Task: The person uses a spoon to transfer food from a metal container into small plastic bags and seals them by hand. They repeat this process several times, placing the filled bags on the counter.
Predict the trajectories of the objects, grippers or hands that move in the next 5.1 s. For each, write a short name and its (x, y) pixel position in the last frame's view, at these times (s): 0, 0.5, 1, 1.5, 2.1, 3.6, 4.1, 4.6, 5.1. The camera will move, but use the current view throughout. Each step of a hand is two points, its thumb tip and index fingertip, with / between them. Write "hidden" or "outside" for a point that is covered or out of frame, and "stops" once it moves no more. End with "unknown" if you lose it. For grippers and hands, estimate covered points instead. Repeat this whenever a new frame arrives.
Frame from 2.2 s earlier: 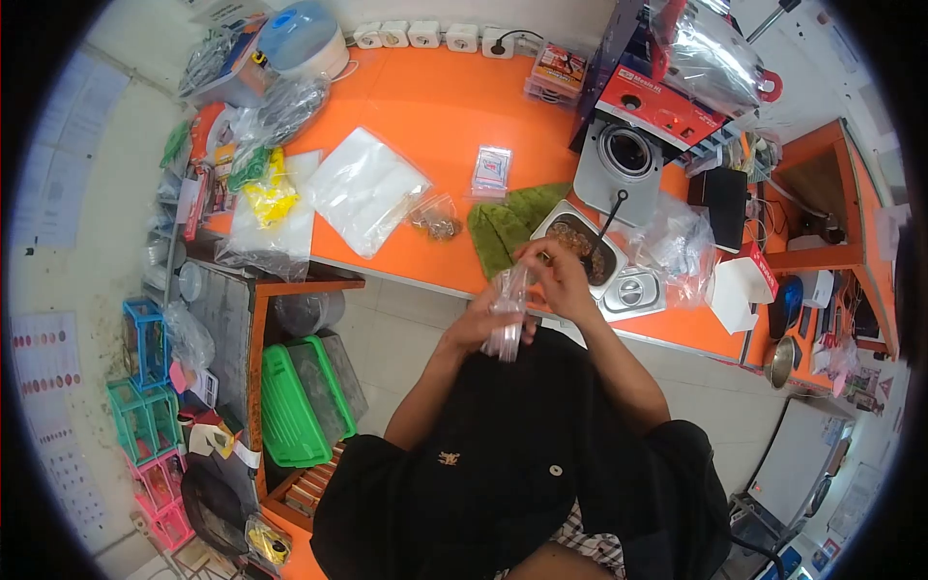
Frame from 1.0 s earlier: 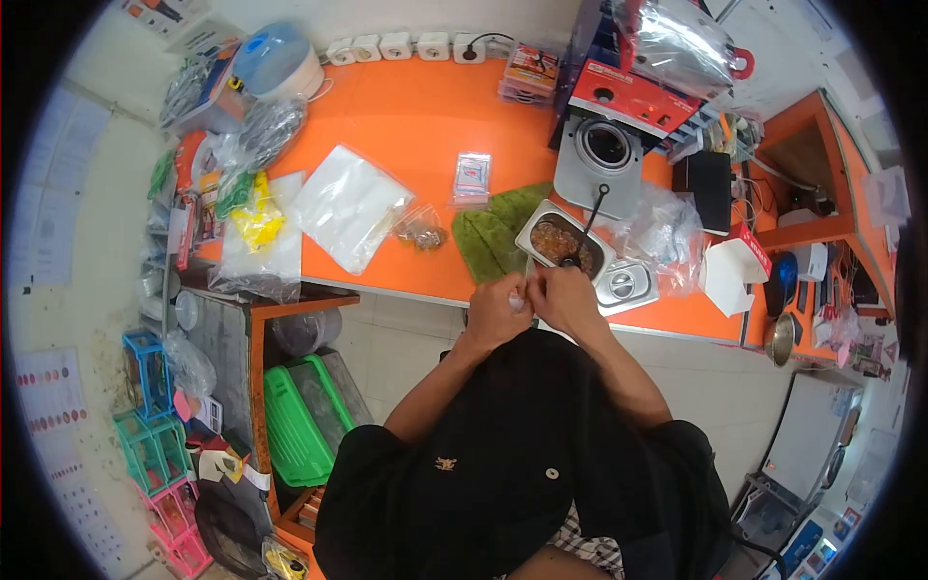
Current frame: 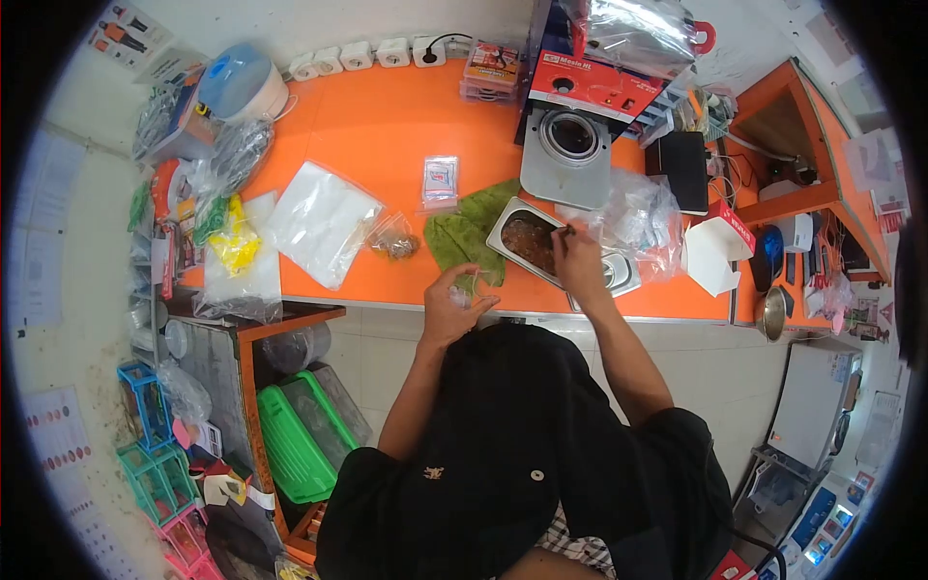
black long-handled spoon: (560, 232) (548, 233) (568, 234) (602, 218) (575, 228) (518, 219) stops
bunch of small empty plastic bags: (458, 297) (459, 290) (467, 269) (511, 237) (513, 239) (452, 286) (415, 337) (445, 342) (440, 320)
small clear zip bag: (477, 284) (480, 282) (489, 260) (526, 232) (530, 230) (495, 247) (401, 235) (398, 242) (398, 242)
small clear zip bag: hidden hidden hidden hidden hidden hidden hidden (443, 327) (473, 301)
left hand: (497, 299)/(478, 269) (495, 293)/(474, 266) (502, 274)/(482, 244) (538, 250)/(530, 213) (548, 241)/(525, 213) (478, 251)/(481, 245) (411, 324)/(392, 296) (453, 344)/(427, 302) (458, 317)/(452, 301)
right hand: (554, 233)/(560, 235) (539, 230)/(537, 236) (577, 226)/(565, 233) (613, 206)/(602, 216) (568, 232)/(568, 233) (502, 246)/(508, 208) (389, 249)/(382, 223) (438, 334)/(432, 324) (468, 279)/(468, 271)

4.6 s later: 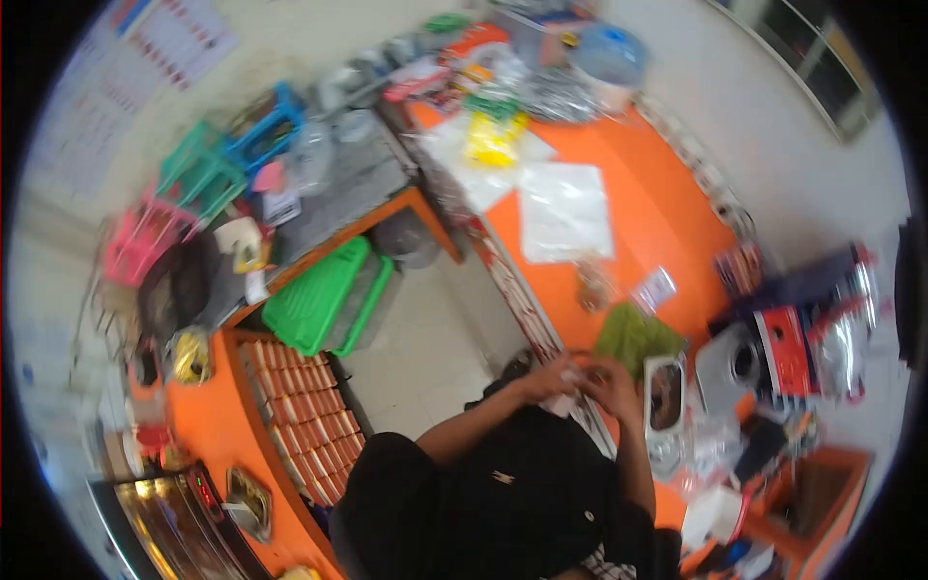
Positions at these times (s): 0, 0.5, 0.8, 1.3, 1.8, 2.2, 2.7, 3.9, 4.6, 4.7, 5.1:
black long-handled spoon: (681, 372) (681, 372) (681, 372) (681, 372) (681, 372) (675, 365) (676, 389) (710, 425) (703, 413) (709, 418) (693, 399)
bunch of small empty plastic bags: (567, 386) (596, 374) (604, 376) (628, 394) (647, 405) (619, 376) (612, 370) (673, 382) stops
small clear zip bag: (583, 377) (628, 382) (621, 380) (624, 398) (622, 405) (607, 377) (604, 372) (667, 383) (668, 379) stops
left hand: (572, 393)/(586, 350) (611, 386)/(615, 372) (618, 391)/(614, 383) (640, 405)/(633, 401) (660, 423)/(676, 404) (628, 400)/(647, 373) (623, 397)/(637, 367) (678, 406)/(694, 375) (685, 402)/(693, 371) stops
right hand: (580, 379)/(584, 369) (636, 373)/(640, 368) (635, 377)/(640, 379) (648, 409)/(642, 422) (654, 407)/(652, 416) (670, 373)/(674, 377) (676, 388)/(676, 387) (722, 425)/(717, 423) (714, 413)/(718, 410) (721, 414)/(724, 411) (687, 402)/(698, 394)

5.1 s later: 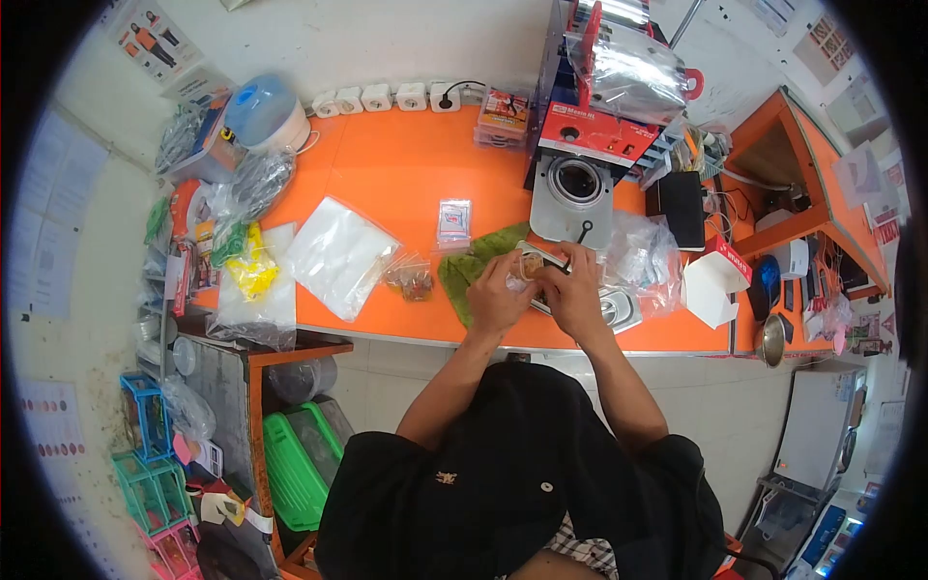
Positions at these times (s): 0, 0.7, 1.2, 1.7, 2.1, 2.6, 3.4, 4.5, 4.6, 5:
black long-handled spoon: (573, 252) (573, 252) (573, 252) (573, 252) (573, 252) (573, 252) (573, 252) (573, 282) (558, 284) (548, 280)
bunch of small empty plastic bags: (515, 283) (473, 310) (431, 353) (434, 370) (458, 352) (470, 353) (531, 359) (466, 299) stops
small clear zip bag: (529, 267) (507, 279) (457, 315) (420, 290) stops
small clear zip bag: hidden hidden hidden hidden (469, 307) (505, 324) (550, 350) (488, 296) stops
left hand: (542, 279)/(518, 252) (489, 276)/(492, 276) (443, 323)/(445, 319) (433, 369)/(420, 325) (477, 336)/(462, 312) (497, 335)/(499, 328) (541, 355)/(538, 357) (499, 315)/(490, 283) stops
right hand: (544, 285)/(543, 270) (523, 276)/(533, 242) (450, 315)/(439, 284) (429, 345)/(421, 334) (475, 287)/(478, 288) (515, 309)/(518, 305) (557, 356)/(566, 361) (558, 282)/(563, 280) (550, 280)/(551, 278) (540, 276)/(541, 273)

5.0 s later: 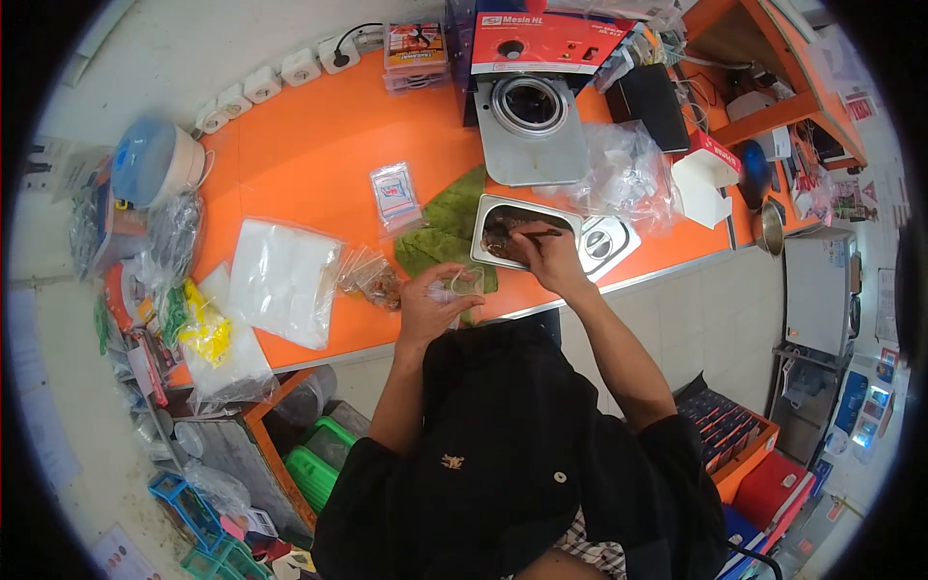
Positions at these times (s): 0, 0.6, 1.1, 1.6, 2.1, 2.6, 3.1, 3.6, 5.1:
black long-handled spoon: (531, 236) (548, 224) (597, 199) (562, 234) (595, 222) (494, 225) stops
bunch of small empty plastic bags: (439, 293) (436, 287) (482, 237) (495, 233) (482, 236) (488, 251) (450, 309) (393, 379) (501, 333)
small clear zip bag: (465, 283) (462, 274) (506, 228) (517, 220) (507, 219) (517, 229) (491, 265) (395, 296) (386, 283)
left hand: (481, 300)/(463, 265) (478, 292)/(455, 257) (520, 251)/(498, 210) (537, 237)/(507, 201) (523, 237)/(491, 206) (524, 245)/(504, 217) (466, 274)/(466, 269) (397, 365)/(375, 332) (527, 333)/(524, 336)
right hand: (521, 237)/(520, 231) (545, 219)/(536, 226) (610, 188)/(598, 196) (553, 237)/(554, 230) (573, 227)/(575, 218) (538, 252)/(534, 239) (503, 272)/(517, 229) (397, 303)/(386, 274) (524, 326)/(535, 333)

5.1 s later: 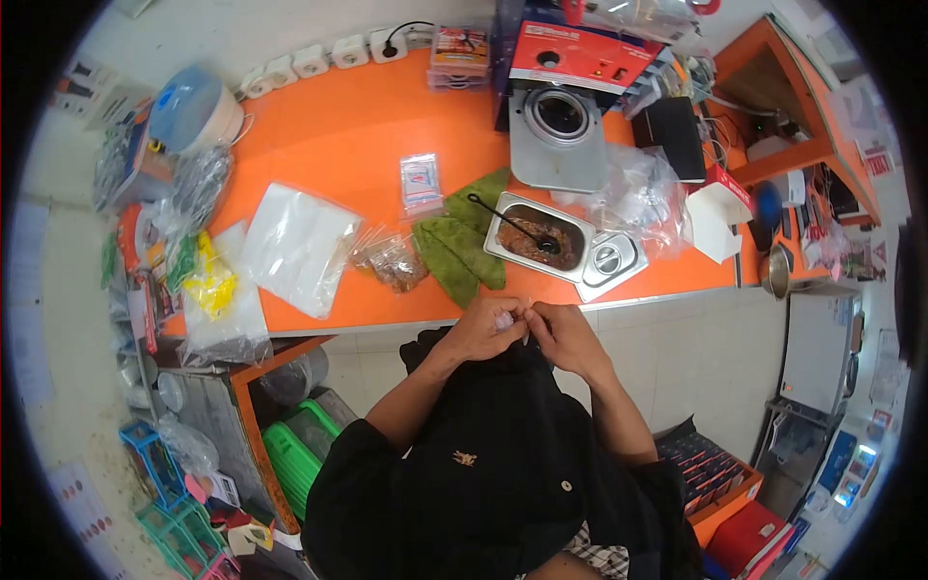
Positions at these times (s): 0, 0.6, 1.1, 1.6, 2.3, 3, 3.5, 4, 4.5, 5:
black long-handled spoon: (512, 222) (512, 222) (505, 218) (564, 234) (557, 243) (556, 236) (578, 241) (574, 240) (591, 242) (591, 242)
bunch of small empty plastic bags: (503, 319) (505, 297) (452, 288) (502, 307) hidden hidden hidden hidden hidden (528, 309)
small clear zip bag: (525, 322) (535, 268) (478, 276) (527, 286) (526, 280) (528, 278) (528, 279) (528, 279) (528, 279) (543, 297)
left hand: (529, 323)/(525, 325) (521, 290)/(511, 291) (485, 289)/(477, 257) (519, 319)/(524, 309) (533, 307)/(541, 277) (544, 312)/(547, 287) (546, 311)/(549, 281) (533, 299)/(539, 291) (532, 304)/(527, 286) (535, 310)/(531, 303)
right hand: (526, 316)/(537, 326) (544, 285)/(557, 296) (511, 239)/(521, 241) (560, 238)/(563, 231) (554, 241)/(551, 234) (555, 235)/(547, 233) (580, 240)/(574, 236) (573, 240)/(569, 236) (569, 308)/(579, 323) (546, 304)/(553, 321)

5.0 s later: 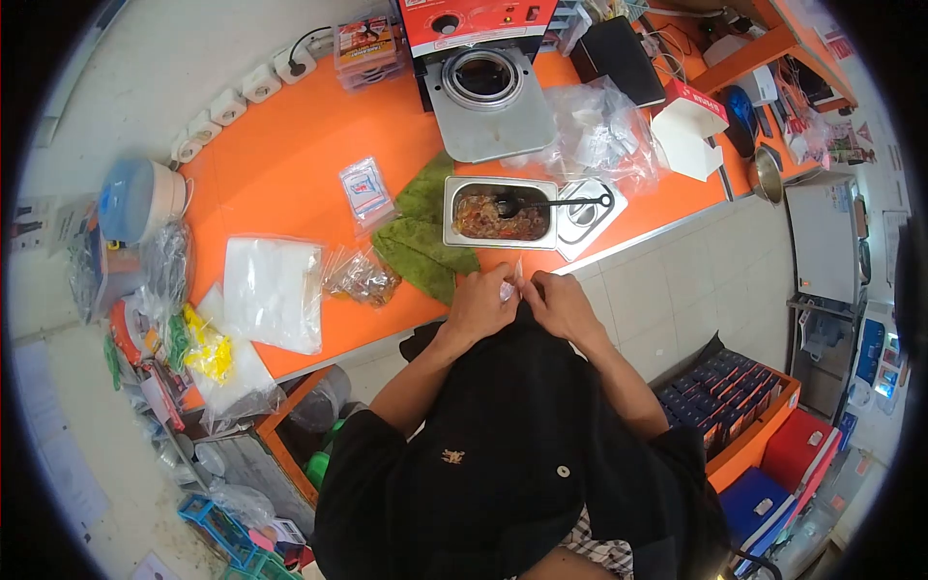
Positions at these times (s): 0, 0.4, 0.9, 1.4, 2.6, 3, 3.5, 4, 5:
black long-handled spoon: (554, 203) (554, 203) (554, 203) (526, 209) (570, 175) (536, 215) (543, 217) (568, 190) (558, 190)
bunch of small empty plastic bags: (506, 291) (502, 292) (492, 298) (444, 287) (450, 231) (466, 228) (465, 226) stops
small clear zip bag: (519, 275) (524, 280) (517, 290) (466, 275) (470, 216) (485, 212) (480, 209) (478, 204) (489, 214)
left hand: (514, 291)/(508, 285) (512, 290)/(503, 282) (526, 313)/(521, 269) (488, 302)/(471, 258) (485, 232)/(462, 192) (502, 213)/(472, 179) (504, 210)/(464, 176) (495, 211)/(453, 176) (490, 214)/(458, 182)
right hand: (523, 283)/(537, 296) (535, 279)/(548, 289) (532, 295)/(545, 304) (522, 206)/(520, 206) (599, 157)/(583, 168) (525, 221)/(525, 210) (540, 217)/(537, 210) (574, 179)/(564, 186) (509, 230)/(500, 215)

